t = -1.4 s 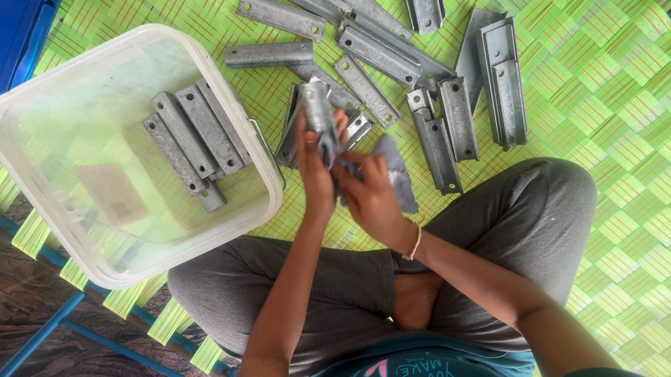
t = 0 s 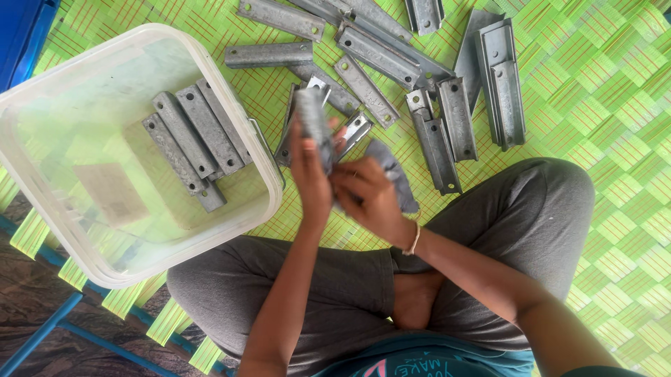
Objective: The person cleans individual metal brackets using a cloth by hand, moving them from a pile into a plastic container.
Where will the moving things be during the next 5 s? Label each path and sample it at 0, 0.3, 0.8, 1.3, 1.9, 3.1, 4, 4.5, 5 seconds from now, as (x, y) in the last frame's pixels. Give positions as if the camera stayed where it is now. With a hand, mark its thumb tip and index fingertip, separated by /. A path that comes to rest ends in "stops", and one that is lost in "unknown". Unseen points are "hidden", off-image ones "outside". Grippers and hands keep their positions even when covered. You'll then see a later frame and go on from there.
grey cloth: (388, 176) (365, 182) (384, 157) (337, 181) (350, 172) (382, 178) (355, 189) (380, 177) (363, 162)
metal channel bracket: (313, 128) (300, 131) (370, 162) (335, 142) (328, 142) (306, 141) (297, 149) (311, 147) (345, 163)
left hand: (305, 141)/(301, 110) (283, 131)/(285, 103) (364, 155)/(373, 140) (307, 142)/(338, 116) (312, 149)/(333, 140) (284, 143)/(321, 129) (263, 131)/(303, 106) (280, 128)/(294, 96) (342, 144)/(343, 122)
right hand: (337, 189)/(333, 178) (378, 155)/(365, 153) (386, 124)/(379, 114) (326, 192)/(327, 179) (330, 185)/(327, 176) (327, 181)/(314, 167) (352, 175)/(351, 166) (340, 194)/(318, 170) (362, 140)/(361, 118)

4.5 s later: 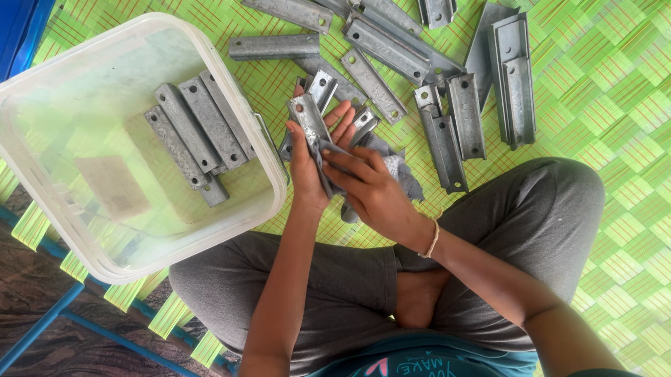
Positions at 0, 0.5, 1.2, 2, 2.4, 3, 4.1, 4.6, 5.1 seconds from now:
grey cloth: (386, 176) (369, 161) (387, 162) (393, 183) stops
metal channel bracket: (316, 143) (351, 161) (335, 141) (343, 143) (346, 140) (350, 141) (348, 145) (336, 154) (336, 154)
metal channel bracket: (373, 86) (373, 86) (373, 86) (373, 86) (373, 86) (373, 86) (373, 86) (373, 86) (375, 99)
left hand: (285, 124)/(300, 91) (347, 142)/(349, 118) (341, 140)/(324, 106) (349, 133)/(361, 107) (356, 135)/(343, 122) (357, 131)/(350, 129) (377, 155)/(350, 111) (384, 140)/(393, 118) (381, 116)/(380, 110)
right hand: (345, 192)/(323, 168) (368, 138)/(368, 115) (354, 167)/(350, 145) (368, 222)/(368, 223) (366, 221)/(369, 223) (366, 222)/(368, 223) (368, 224)/(370, 224) (368, 223)/(364, 220) (367, 235)/(363, 233)

